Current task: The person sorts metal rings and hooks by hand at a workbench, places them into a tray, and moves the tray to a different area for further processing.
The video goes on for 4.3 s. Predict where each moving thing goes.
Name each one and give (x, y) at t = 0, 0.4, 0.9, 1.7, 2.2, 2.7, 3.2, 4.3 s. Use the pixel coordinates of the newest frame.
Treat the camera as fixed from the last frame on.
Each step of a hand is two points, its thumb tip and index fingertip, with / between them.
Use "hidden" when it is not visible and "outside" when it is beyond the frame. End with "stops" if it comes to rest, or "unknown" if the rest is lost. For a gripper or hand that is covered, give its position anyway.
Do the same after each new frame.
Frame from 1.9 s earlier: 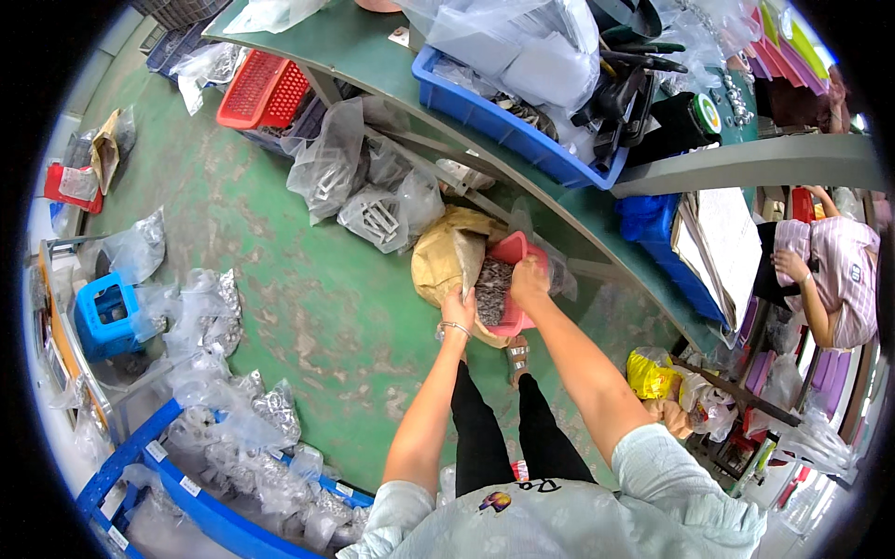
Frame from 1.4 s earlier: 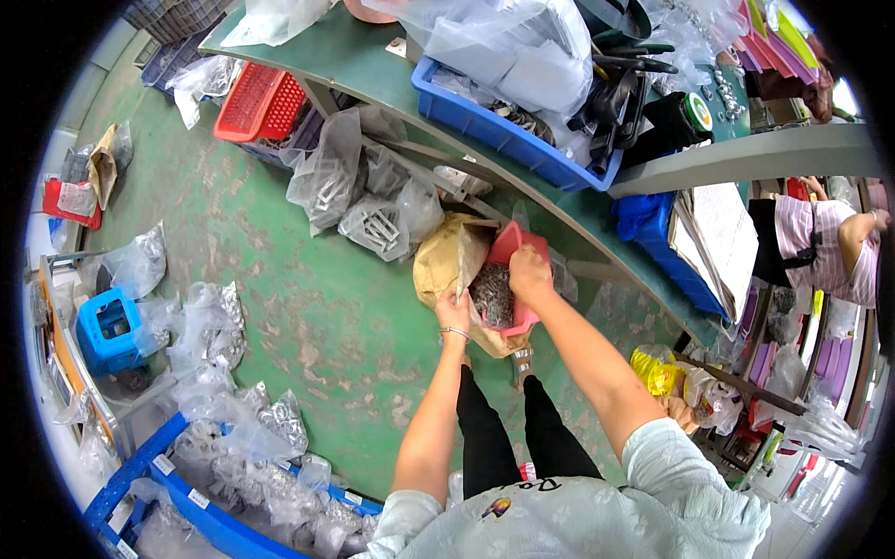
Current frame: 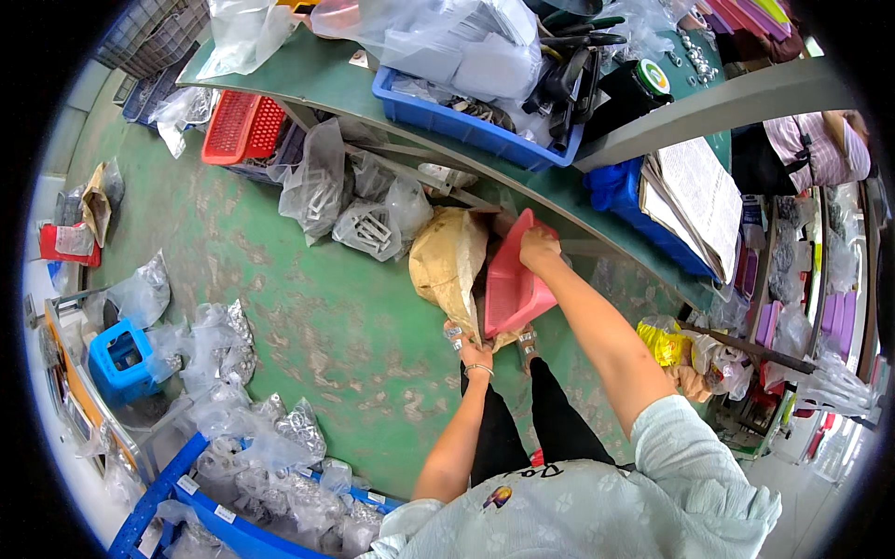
pink plastic tray: (519, 277) (540, 290) (602, 376) (576, 487) (574, 456) (574, 458) (588, 451) (662, 490)
brown woven sack: (449, 268) (468, 270) (518, 294) (523, 291) (541, 283) (528, 280) (519, 278) (649, 427)
left hand: (484, 345)/(472, 334) (475, 345)/(461, 339) (479, 336)/(493, 344) (470, 305)/(491, 314) (490, 297)/(495, 303) (488, 307)/(493, 311) (494, 299)/(500, 303) (656, 496)/(638, 482)
right hand: (531, 249)/(534, 236) (577, 270)/(577, 265) (647, 404)/(644, 410) (601, 507)/(599, 508) (600, 488)/(598, 488) (602, 486)/(606, 481) (598, 492)/(599, 488) (636, 521)/(638, 520)

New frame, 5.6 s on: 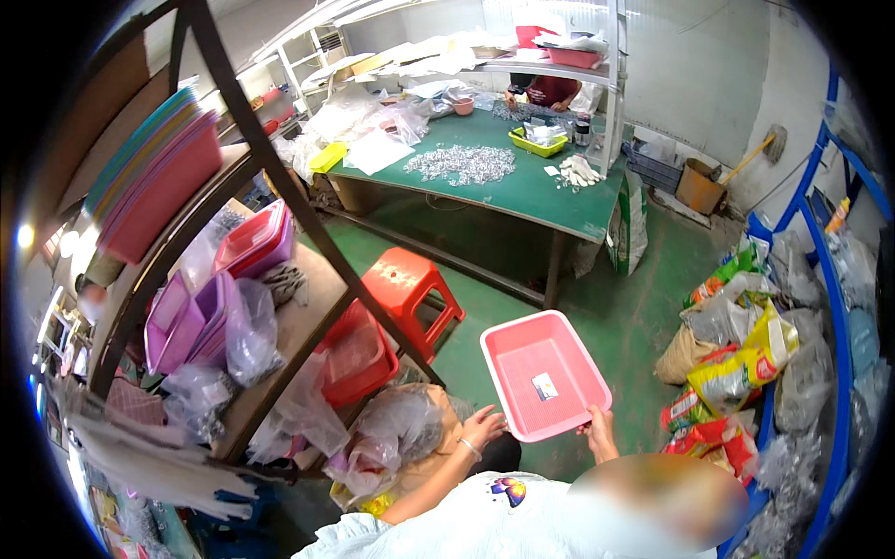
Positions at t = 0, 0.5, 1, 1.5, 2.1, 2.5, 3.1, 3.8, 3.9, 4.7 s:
pink plastic tray: (545, 375) (526, 213) (493, 163) (471, 144) (464, 127) (454, 132) stops
left hand: (496, 414)/(493, 406) (464, 274)/(465, 272) (441, 219)/(443, 220) (424, 201)/(424, 201) (413, 179)/(410, 173) stops
right hand: (590, 405)/(583, 411) (552, 232)/(547, 237) (510, 169)/(508, 173) (482, 144)/(481, 148) (462, 130)/(460, 135) (440, 153)/(443, 150) (455, 148)/(459, 146) (453, 147)/(456, 144) (452, 146)/(456, 142) (407, 128)/(407, 127)

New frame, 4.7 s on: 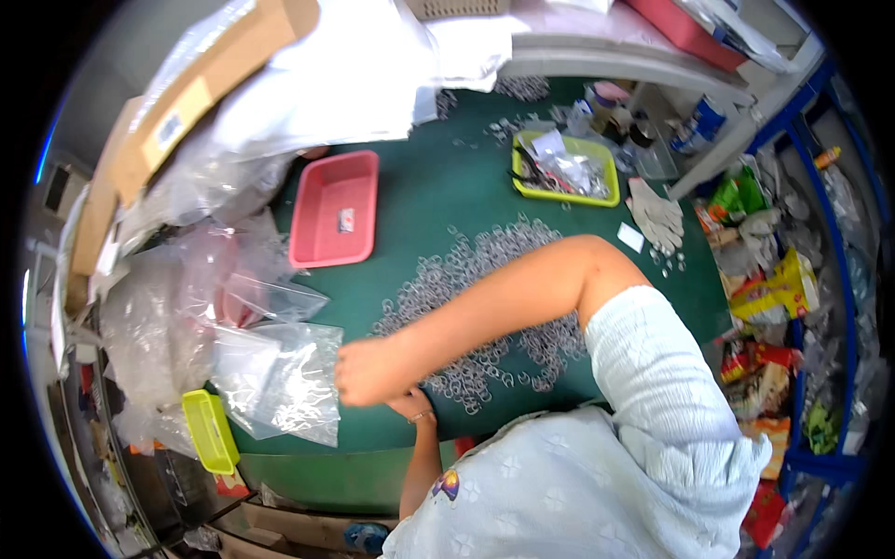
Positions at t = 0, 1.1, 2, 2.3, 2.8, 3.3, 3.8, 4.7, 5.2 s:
clear plastic bag: hidden hidden hidden hidden outside (317, 9) outside (466, 283) (426, 380)
left hand: (404, 379)/(390, 372) (340, 116)/(346, 96) (298, 98)/(301, 74) (326, 129)/(331, 110) (325, 130)/(328, 112) (358, 95)/(338, 81) (340, 79)/(309, 46) (467, 350)/(474, 323) (462, 362)/(466, 354)
right hand: (373, 390)/(369, 385) (440, 202)/(433, 159) (431, 37)/(439, 36) (364, 73)/(375, 44) (333, 26)/(343, 30) outside outside (600, 180)/(586, 175) (508, 394)/(459, 334)

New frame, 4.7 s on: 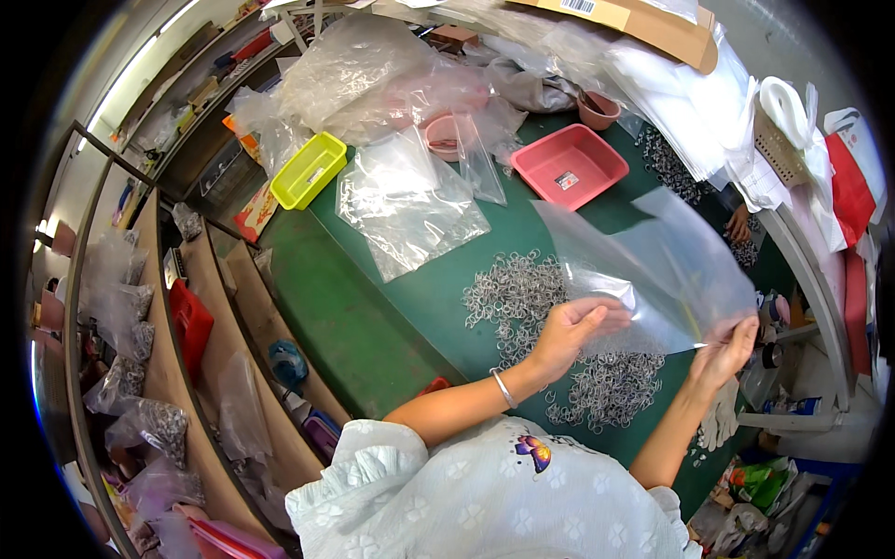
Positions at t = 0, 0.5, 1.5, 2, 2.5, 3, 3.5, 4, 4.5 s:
clear plastic bag: (650, 277) (567, 298) (758, 72) (684, 50) hidden hidden hidden hidden hidden
clear plastic bag: (413, 210) (413, 210) (413, 210) (416, 209) (446, 217) (423, 240) (420, 252) (425, 249) (405, 247)
handful of metal rings: hidden hidden hidden hidden hidden hidden (533, 286) (545, 329) (605, 360)
left hand: (607, 311)/(622, 305) (591, 317)/(594, 317) (446, 292)/(435, 279) (434, 254)/(430, 241) (448, 284)/(436, 287) (390, 259)/(387, 279) (397, 283)/(391, 276) (426, 296)/(419, 274) (483, 369)/(488, 355)
right hand: (750, 319)/(746, 308) (602, 360)/(618, 296) (742, 101)/(740, 91) (691, 129)/(687, 110) (506, 279)/(504, 276) (477, 296)/(475, 299) (503, 306)/(516, 280) (538, 337)/(544, 323) (595, 360)/(604, 356)

